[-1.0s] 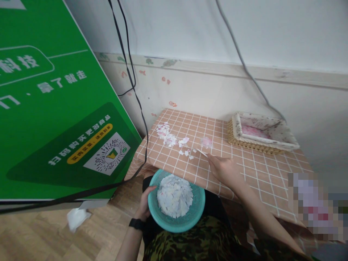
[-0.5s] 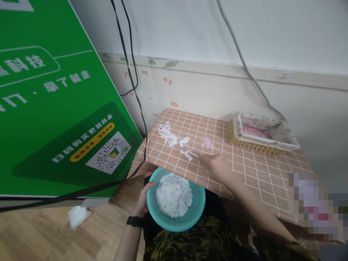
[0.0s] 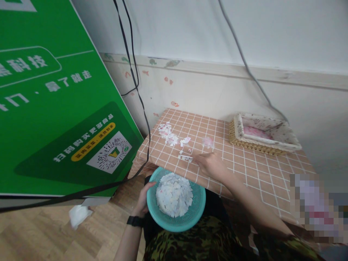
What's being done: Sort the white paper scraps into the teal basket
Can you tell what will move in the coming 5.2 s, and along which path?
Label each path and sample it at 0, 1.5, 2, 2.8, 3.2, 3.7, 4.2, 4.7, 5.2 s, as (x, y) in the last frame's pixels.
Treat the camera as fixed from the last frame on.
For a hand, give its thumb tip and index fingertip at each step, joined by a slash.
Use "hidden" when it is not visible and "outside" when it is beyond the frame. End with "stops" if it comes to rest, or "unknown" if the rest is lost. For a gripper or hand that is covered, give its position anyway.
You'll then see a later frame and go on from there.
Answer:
white scraper card: (188, 157) (177, 173) (191, 136) (194, 144) (193, 140) (190, 146) (194, 156) (199, 158) (194, 155)
right hand: (199, 160)/(193, 158) (191, 180)/(184, 174) (199, 135)/(196, 134) (205, 141)/(200, 142) (202, 139)/(199, 141) (198, 146)/(194, 148) (206, 154)/(204, 157) (207, 159)/(204, 159) (204, 154)/(200, 155)

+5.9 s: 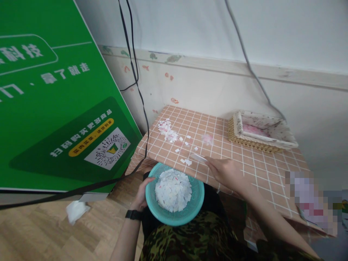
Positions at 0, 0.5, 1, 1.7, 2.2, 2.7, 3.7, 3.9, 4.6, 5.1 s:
white scraper card: (198, 158) (186, 154) (179, 152) (205, 149) (208, 154) (203, 153) (203, 155) (203, 156) (202, 157) (209, 163)
right hand: (209, 165)/(204, 159) (196, 162)/(192, 158) (191, 157)/(187, 155) (215, 151)/(211, 150) (218, 154)/(215, 156) (212, 155)/(211, 157) (212, 157)/(211, 159) (211, 157)/(211, 160) (207, 152)/(207, 156) (212, 156)/(209, 157)

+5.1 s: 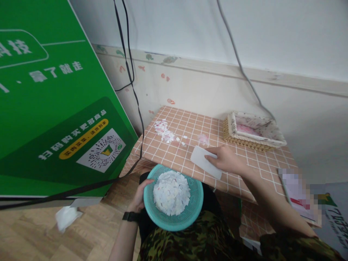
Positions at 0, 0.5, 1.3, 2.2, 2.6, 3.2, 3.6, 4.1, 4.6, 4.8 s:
white scraper card: (206, 162) (217, 159) (208, 160) (210, 159) (210, 160) (209, 168) (194, 176) (192, 165) (209, 166) (200, 171)
right hand: (209, 155)/(205, 156) (219, 154)/(217, 157) (211, 156)/(208, 157) (216, 157)/(213, 158) (215, 158)/(211, 159) (216, 167)/(209, 162) (207, 185)/(202, 181) (201, 170)/(196, 161) (216, 168)/(211, 161) (210, 183)/(202, 172)

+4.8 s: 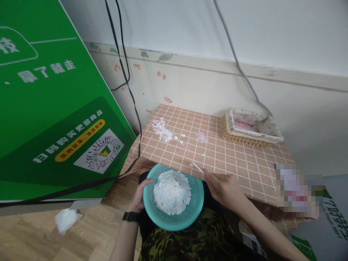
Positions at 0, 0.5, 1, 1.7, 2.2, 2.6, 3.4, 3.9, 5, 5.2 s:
white scraper card: (199, 170) (179, 158) (200, 156) (205, 144) (192, 138) (191, 141) (189, 137) (189, 138) (189, 159) (199, 151)
right hand: (208, 181)/(200, 171) (184, 159)/(182, 150) (205, 153)/(203, 150) (210, 141)/(206, 138) (198, 136)/(193, 133) (200, 140)/(196, 138) (197, 135)/(193, 135) (197, 134)/(192, 135) (194, 154)/(192, 154) (202, 150)/(201, 150)

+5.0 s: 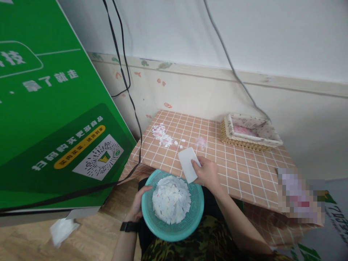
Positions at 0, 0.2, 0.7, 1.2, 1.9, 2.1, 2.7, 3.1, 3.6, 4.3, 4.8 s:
white scraper card: (189, 164) (199, 156) (189, 153) (187, 157) (196, 151) (192, 152) (200, 147) (197, 146) (196, 146) (180, 137) (186, 139)
right hand: (194, 160)/(192, 159) (202, 155)/(201, 155) (195, 151)/(194, 147) (193, 154)/(192, 147) (200, 149)/(201, 143) (197, 149)/(197, 144) (206, 143)/(206, 138) (203, 138)/(201, 138) (201, 140)/(198, 139) (189, 134)/(183, 135) (193, 134)/(187, 135)

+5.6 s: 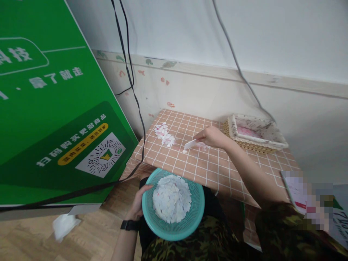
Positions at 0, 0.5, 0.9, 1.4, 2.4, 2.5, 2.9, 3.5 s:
white scraper card: (191, 144) (191, 145) (193, 150) (195, 152) (179, 163) (173, 170) (180, 144) (188, 150)
right hand: (198, 138)/(193, 140) (199, 148)/(195, 143) (198, 153)/(196, 149) (199, 150)/(199, 146) (192, 173)/(182, 165) (190, 178)/(179, 171) (189, 144)/(184, 142) (196, 145)/(190, 147)

